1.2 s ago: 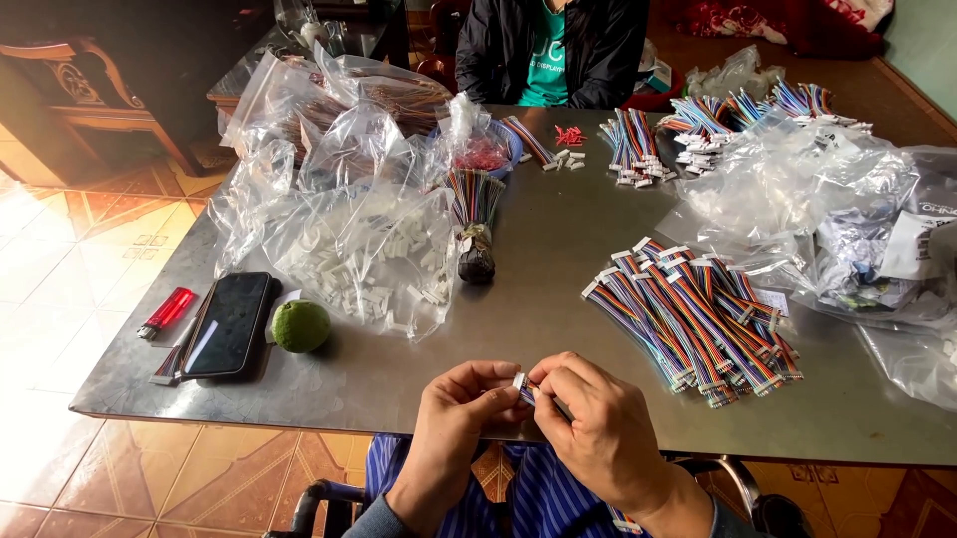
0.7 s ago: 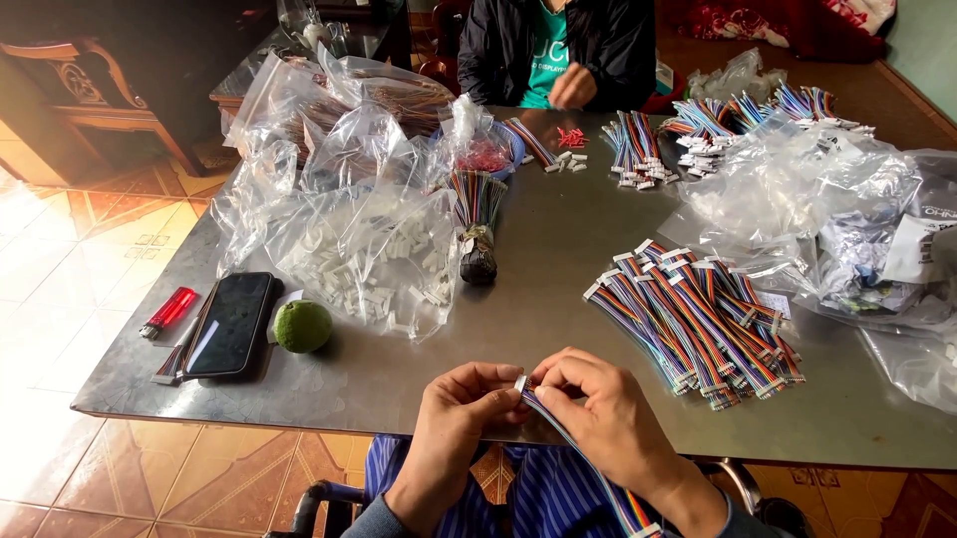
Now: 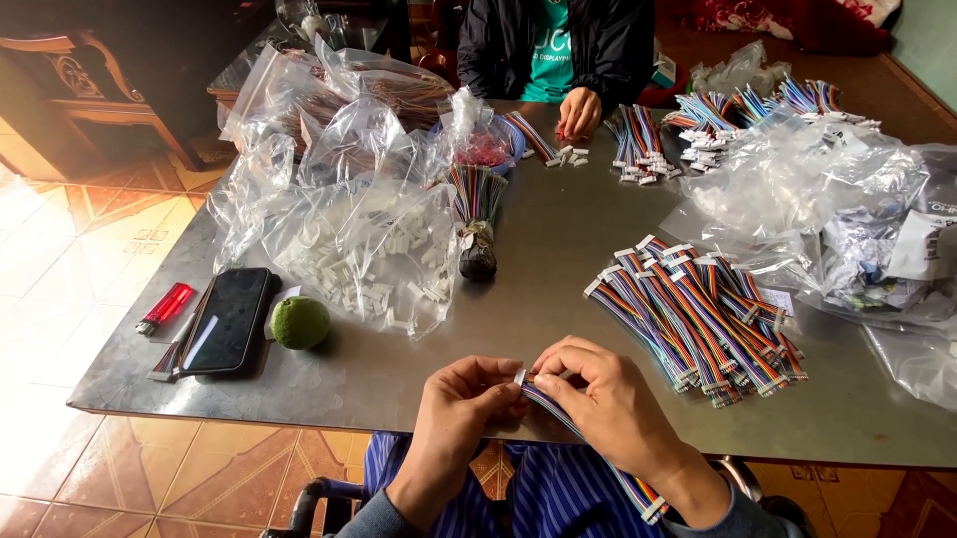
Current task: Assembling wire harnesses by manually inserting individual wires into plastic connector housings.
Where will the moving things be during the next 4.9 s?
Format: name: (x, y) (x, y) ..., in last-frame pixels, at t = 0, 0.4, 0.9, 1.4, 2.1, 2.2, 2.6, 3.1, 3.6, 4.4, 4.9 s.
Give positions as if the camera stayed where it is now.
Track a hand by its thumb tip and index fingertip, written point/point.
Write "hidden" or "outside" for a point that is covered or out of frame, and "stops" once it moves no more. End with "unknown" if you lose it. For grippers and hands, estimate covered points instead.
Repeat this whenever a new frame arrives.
multicolored wire harness with white connectors: (589, 442) (592, 445) (592, 442) (572, 419) (548, 401) (540, 400) (533, 387) (567, 429) (558, 431) (566, 431) (569, 427)
left hand: (520, 385)/(518, 371) (517, 384)/(519, 368) (520, 384)/(522, 370) (517, 381)/(518, 370) (511, 370)/(523, 366) (514, 364)/(523, 386) (524, 367)/(523, 387) (514, 358)/(506, 388) (515, 354)/(509, 384) (513, 367)/(537, 365) (524, 367)/(540, 367)
right hand: (539, 376)/(542, 397) (535, 386)/(543, 398) (532, 388)/(539, 401) (529, 382)/(530, 392) (531, 378)/(530, 393) (530, 378)/(528, 393) (530, 377)/(524, 392) (528, 393)/(532, 409) (524, 395)/(532, 416) (539, 385)/(546, 407) (542, 389)/(549, 401)

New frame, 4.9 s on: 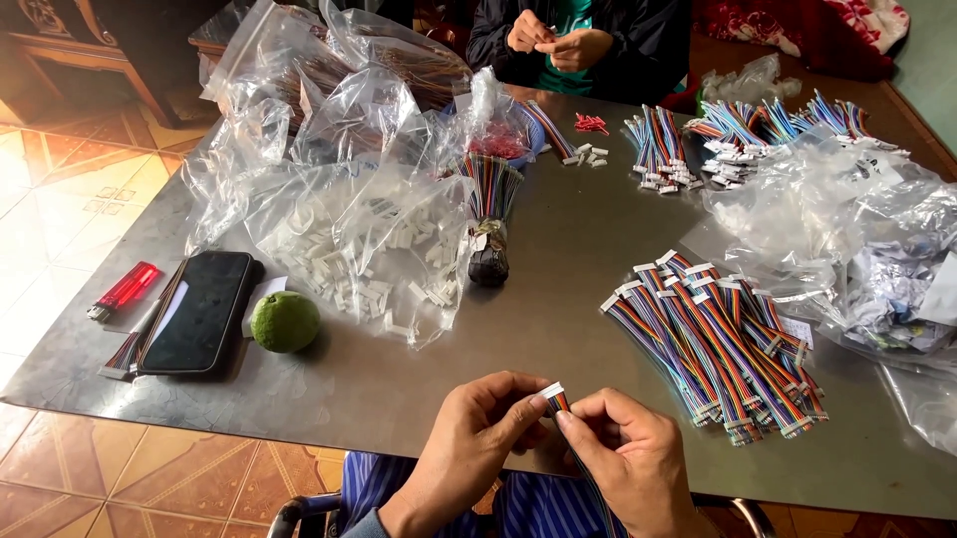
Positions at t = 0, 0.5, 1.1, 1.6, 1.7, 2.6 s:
multicolored wire harness with white connectors: (586, 463) (568, 435) (553, 466) (680, 333) (669, 327) hidden
pile of multicolored wire harnesses: (715, 345) (715, 345) (715, 345) (715, 345) (712, 345) (639, 283)
left hand: (546, 395)/(559, 395) (535, 388)/(538, 397) (524, 383)/(522, 372) (546, 410)/(548, 395) (557, 424)/(555, 400) (636, 471)/(637, 409)
right hand: (560, 420)/(567, 434) (547, 424)/(554, 424) (540, 468)/(564, 485) (707, 327)/(726, 312) (752, 326)/(780, 309) (641, 279)/(673, 250)

